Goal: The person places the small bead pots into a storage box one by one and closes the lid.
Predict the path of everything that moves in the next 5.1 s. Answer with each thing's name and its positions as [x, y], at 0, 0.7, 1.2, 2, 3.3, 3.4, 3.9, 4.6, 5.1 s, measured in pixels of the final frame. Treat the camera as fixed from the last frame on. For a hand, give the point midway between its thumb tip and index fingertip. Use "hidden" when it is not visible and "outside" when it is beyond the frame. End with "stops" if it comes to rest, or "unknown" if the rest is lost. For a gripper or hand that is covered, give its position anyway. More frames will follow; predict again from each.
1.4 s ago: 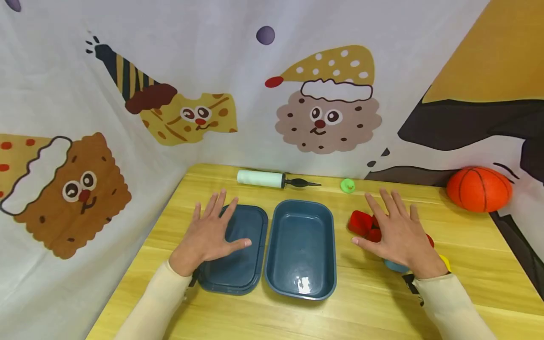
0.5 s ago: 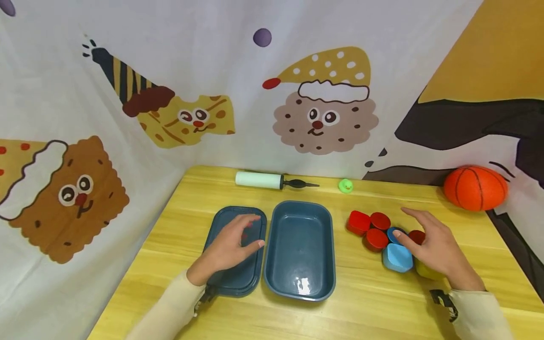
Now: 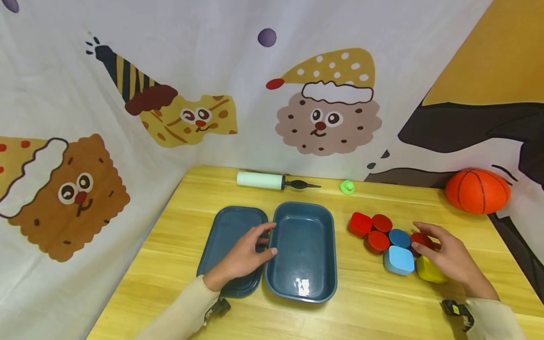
round red bead pot: [421, 243] [422, 240] [417, 228] [366, 220] [285, 274] [284, 278] stops
right hand: [415, 234] [418, 235] [415, 223] [361, 217] [281, 276] [279, 280] [281, 280] [323, 244] [378, 233]

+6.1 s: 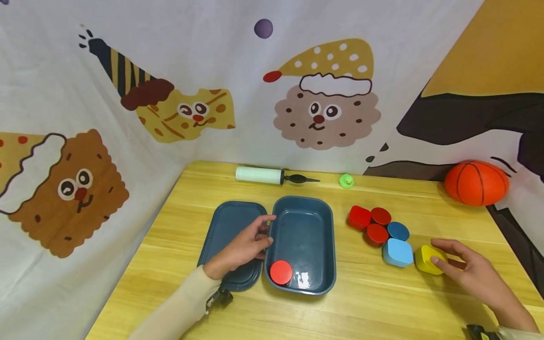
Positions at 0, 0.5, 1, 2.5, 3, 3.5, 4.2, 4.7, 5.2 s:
square yellow bead pot: [430, 260] [432, 260] [431, 255] [338, 234] [315, 252] [305, 271] stops
right hand: [432, 250] [433, 260] [434, 254] [341, 235] [316, 253] [304, 273] [304, 269] [333, 238] [375, 220]

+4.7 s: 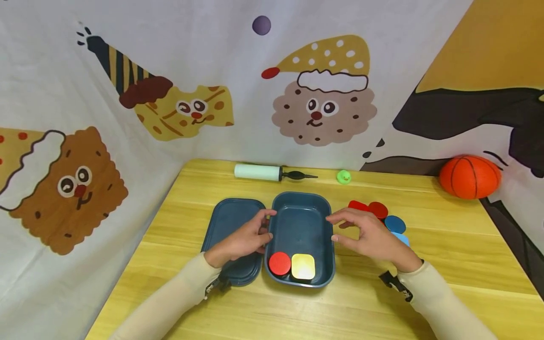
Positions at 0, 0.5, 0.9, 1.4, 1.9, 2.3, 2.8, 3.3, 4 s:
round blue bead pot: [394, 225] [394, 225] [394, 225] [395, 224] [398, 222] [399, 218] [395, 209] [363, 203] [312, 212]
right hand: [331, 232] [372, 214] [389, 213] [390, 219] [392, 219] [395, 216] [392, 207] [360, 201] [309, 213]

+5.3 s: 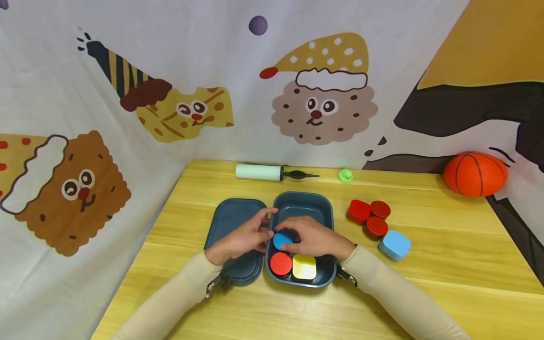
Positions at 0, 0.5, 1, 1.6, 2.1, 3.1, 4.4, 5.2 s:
square light blue bead pot: [394, 246] [394, 246] [394, 246] [394, 246] [394, 246] [399, 240] [328, 220] [305, 238]
right hand: [279, 240] [296, 226] [330, 212] [376, 212] [389, 226] [393, 237] [322, 220] [298, 239]

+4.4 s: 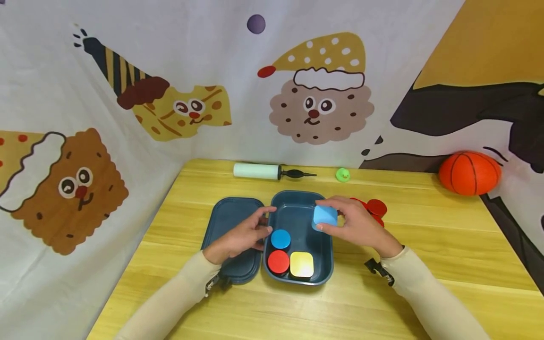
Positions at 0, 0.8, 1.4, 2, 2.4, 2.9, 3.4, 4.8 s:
square light blue bead pot: [325, 218] [303, 236] [302, 239] stops
round red bead pot: [377, 208] [377, 208] [377, 208] [377, 208] [377, 208] [377, 208] [376, 208] [344, 194]
right hand: [319, 218] [295, 237] [296, 237] [325, 213] [353, 200] [378, 204] [378, 209] [346, 193]

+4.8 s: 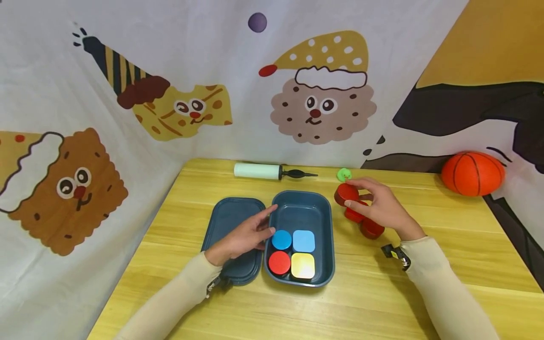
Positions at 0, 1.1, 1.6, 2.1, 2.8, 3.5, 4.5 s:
round red bead pot: [346, 195] [288, 210] [281, 222] stops
right hand: [347, 193] [287, 210] [280, 221] [281, 221] [308, 206] [355, 200] [372, 226]

